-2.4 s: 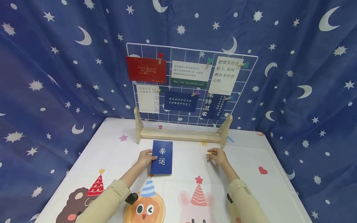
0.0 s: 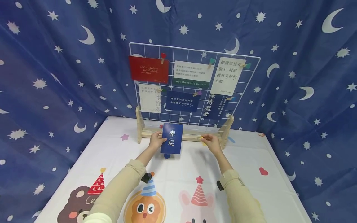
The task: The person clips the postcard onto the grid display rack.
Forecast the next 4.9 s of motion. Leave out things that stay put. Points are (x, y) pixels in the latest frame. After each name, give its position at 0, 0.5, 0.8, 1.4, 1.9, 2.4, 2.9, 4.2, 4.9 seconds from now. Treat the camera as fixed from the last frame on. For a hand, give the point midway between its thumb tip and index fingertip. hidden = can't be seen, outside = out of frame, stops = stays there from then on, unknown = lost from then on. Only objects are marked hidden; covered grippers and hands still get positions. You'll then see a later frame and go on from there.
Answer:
blue postcard with two large Chinese characters: (172, 138) (174, 134) (175, 132) (178, 128) (180, 127) (180, 126) (180, 125) (182, 123) (182, 123)
small wooden clip with yellow decoration: (201, 138) (200, 134) (199, 132) (196, 125) (194, 123) (194, 121) (193, 119) (192, 115) (192, 115)
left hand: (166, 136) (169, 132) (170, 130) (172, 126) (173, 124) (173, 124) (173, 124) (174, 119) (173, 118)
right hand: (201, 138) (200, 132) (198, 131) (196, 124) (196, 120) (195, 120) (195, 118) (195, 113) (195, 114)

